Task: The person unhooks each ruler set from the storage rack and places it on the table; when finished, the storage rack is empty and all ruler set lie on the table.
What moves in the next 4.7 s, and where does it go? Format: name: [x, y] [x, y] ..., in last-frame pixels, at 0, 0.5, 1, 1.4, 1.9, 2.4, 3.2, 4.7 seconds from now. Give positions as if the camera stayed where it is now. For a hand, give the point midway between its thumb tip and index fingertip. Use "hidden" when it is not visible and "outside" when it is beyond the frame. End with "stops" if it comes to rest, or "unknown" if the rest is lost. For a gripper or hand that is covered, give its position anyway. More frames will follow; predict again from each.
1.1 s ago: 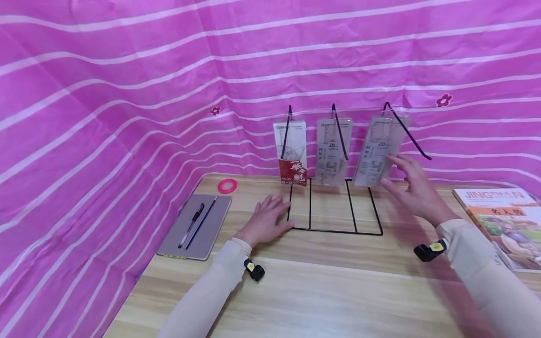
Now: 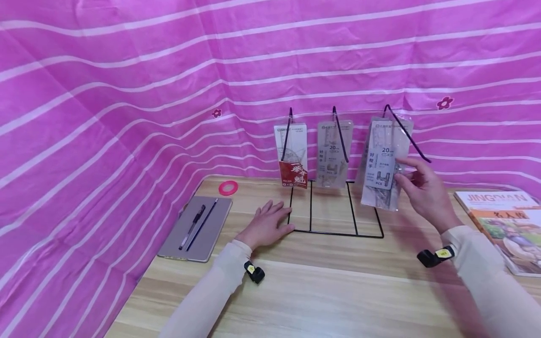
clear 20 cm ruler set packet: [384, 167] [401, 175] [420, 195] [433, 210] [443, 219] [474, 224] [456, 232] [441, 224]
right hand: [396, 168] [414, 175] [437, 193] [452, 208] [467, 217] [497, 220] [462, 219] [441, 205]

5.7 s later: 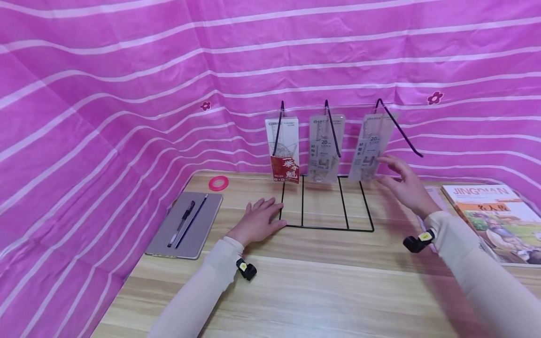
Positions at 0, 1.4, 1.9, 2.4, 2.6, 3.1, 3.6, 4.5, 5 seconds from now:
clear 20 cm ruler set packet: [370, 147] [394, 175] [412, 197] [425, 213] [432, 218] [438, 221] [408, 220] [392, 216] [395, 200]
right hand: [376, 168] [408, 178] [429, 201] [445, 217] [453, 223] [456, 222] [412, 212] [398, 207] [367, 188]

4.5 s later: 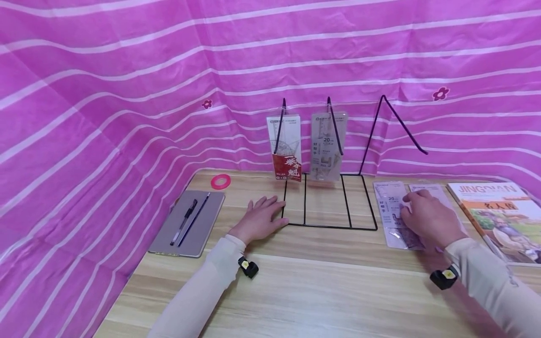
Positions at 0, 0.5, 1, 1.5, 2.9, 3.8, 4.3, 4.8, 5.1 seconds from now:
clear 20 cm ruler set packet: [328, 147] [328, 147] [328, 147] [327, 147] [347, 173] [368, 223] [428, 271] [435, 303] [436, 302]
right hand: [401, 206] [370, 186] [341, 171] [336, 165] [359, 173] [385, 220] [440, 258] [446, 303] [449, 302]

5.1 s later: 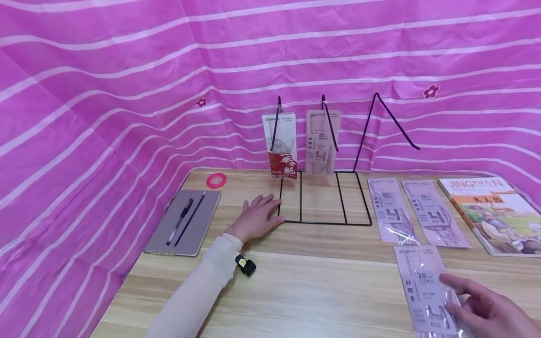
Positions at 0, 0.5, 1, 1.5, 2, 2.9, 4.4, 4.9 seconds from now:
clear 20 cm ruler set packet: [429, 294] [428, 295] [427, 313] stops
pink 20 cm ruler set packet: [322, 143] [322, 143] [322, 143] [322, 143] [322, 143] [320, 143] [346, 188] [355, 214]
right hand: [441, 294] [437, 288] [439, 276] [428, 224] [381, 197] [327, 162] [364, 192] [377, 220]

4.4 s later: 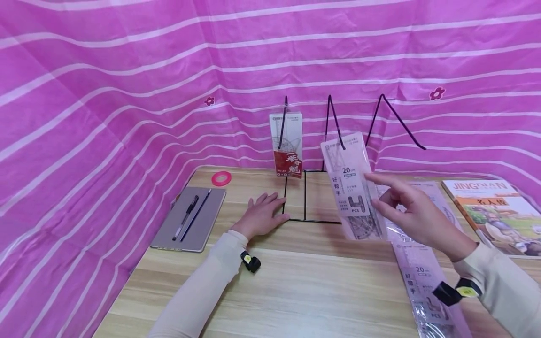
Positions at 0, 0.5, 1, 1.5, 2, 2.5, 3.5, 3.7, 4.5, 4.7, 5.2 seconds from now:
pink 20 cm ruler set packet: [354, 186] [361, 210] [385, 237] [389, 266] [383, 278] [376, 279] stops
right hand: [369, 191] [382, 219] [400, 239] [399, 260] [389, 272] [382, 276] [386, 224] [376, 216] [365, 212] stops

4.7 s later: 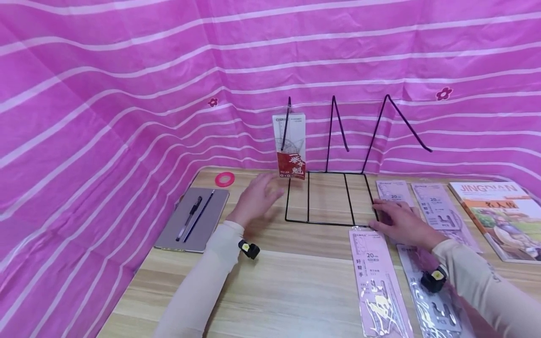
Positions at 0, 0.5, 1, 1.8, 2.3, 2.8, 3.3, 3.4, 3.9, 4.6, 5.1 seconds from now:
red and white ruler set packet: [290, 146] [290, 146] [291, 144] [293, 144] [296, 152] [286, 167] [280, 188] [280, 194] [286, 226] [318, 267] [330, 277]
left hand: [280, 181] [283, 164] [283, 162] [290, 160] [291, 161] [277, 174] [270, 198] [269, 205] [276, 234] [312, 267] [324, 274]

